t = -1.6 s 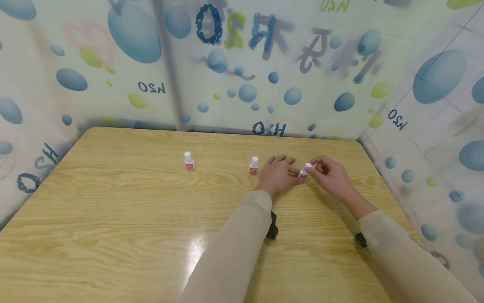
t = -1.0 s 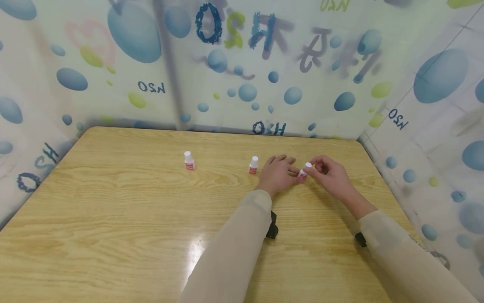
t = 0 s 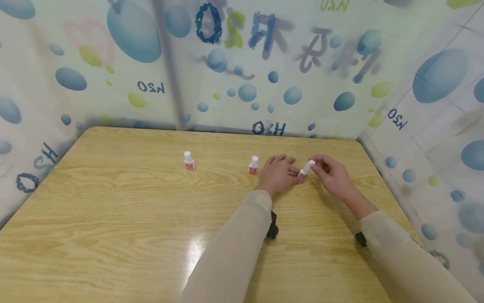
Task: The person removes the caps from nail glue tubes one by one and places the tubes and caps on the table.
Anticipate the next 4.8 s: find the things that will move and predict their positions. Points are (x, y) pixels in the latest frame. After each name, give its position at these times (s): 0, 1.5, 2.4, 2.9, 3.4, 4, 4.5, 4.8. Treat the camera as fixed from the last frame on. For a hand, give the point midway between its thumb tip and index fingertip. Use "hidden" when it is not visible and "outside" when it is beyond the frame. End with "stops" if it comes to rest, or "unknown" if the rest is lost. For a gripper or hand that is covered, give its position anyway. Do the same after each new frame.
white nail glue cap: (311, 164) (326, 160) (316, 175) (313, 175) stops
left hand: (298, 176) (297, 177) (298, 176) (298, 176) (298, 175) (296, 163) (273, 147) (261, 144)
right hand: (307, 163) (324, 159) (309, 177) (306, 178) (306, 177) (308, 141) (283, 135) (270, 138)

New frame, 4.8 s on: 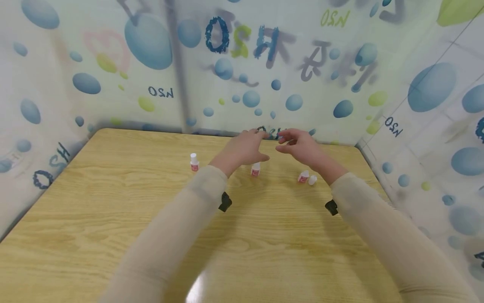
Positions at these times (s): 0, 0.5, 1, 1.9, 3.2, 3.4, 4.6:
left hand: (264, 147) (254, 159) (253, 168) stops
right hand: (272, 141) (258, 150) (252, 159) stops

